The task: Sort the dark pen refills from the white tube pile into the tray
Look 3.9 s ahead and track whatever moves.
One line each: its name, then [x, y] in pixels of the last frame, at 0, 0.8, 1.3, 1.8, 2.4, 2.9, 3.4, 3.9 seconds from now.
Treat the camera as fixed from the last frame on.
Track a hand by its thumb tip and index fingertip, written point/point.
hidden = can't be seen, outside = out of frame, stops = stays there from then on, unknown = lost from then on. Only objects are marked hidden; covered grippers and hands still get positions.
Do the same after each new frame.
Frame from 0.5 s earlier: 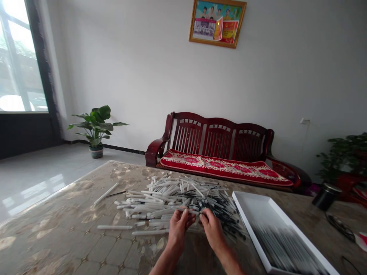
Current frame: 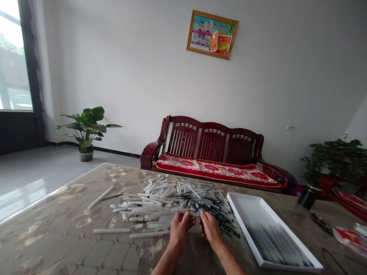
translucent white pen tube: [190, 213] [190, 215] [189, 216] [187, 221] [190, 207] [197, 204] [197, 207] [200, 206]
left hand: [190, 212]/[187, 213] [189, 212]/[186, 214] [188, 217]/[184, 217] [183, 218]/[180, 219] [191, 204]/[190, 205] [187, 212]/[190, 205] [189, 212]/[192, 209] [189, 214]/[192, 208]
right hand: [200, 210]/[199, 222] [198, 211]/[195, 223] [195, 212]/[193, 232] [190, 218]/[185, 232] [193, 213]/[188, 212] [205, 198]/[203, 198] [200, 202]/[200, 204] [203, 204]/[203, 206]

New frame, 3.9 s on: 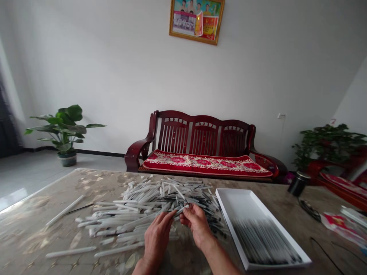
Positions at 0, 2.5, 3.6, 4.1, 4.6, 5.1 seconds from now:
translucent white pen tube: [180, 211] hidden [231, 199] stops
translucent white pen tube: hidden hidden [174, 220] [166, 216] [165, 216] [163, 216]
left hand: [171, 219]/[175, 212] [169, 222]/[173, 220] [175, 223]/[178, 229] [170, 215]/[171, 217] [168, 213]/[168, 216] [163, 211]/[162, 215]
right hand: [184, 208]/[185, 209] [226, 183]/[226, 183] [189, 198]/[188, 199] [189, 216]/[186, 215] [194, 214]/[192, 213] [193, 217]/[189, 218]

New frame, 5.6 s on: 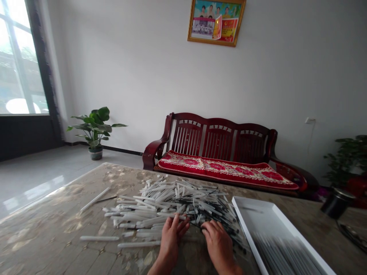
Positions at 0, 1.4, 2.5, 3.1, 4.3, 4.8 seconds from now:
dark pen refill: [199, 225] [199, 225] [193, 219] hidden hidden hidden
left hand: [180, 213]/[178, 217] [186, 215]/[182, 218] [190, 219]/[187, 219] [191, 222]/[187, 220] [188, 220]/[183, 220] [190, 220]/[184, 219]
right hand: [207, 229]/[201, 229] [206, 229]/[202, 229] [197, 219]/[195, 218] [197, 218]/[196, 228] [241, 231]/[234, 230] [240, 241]/[232, 238]

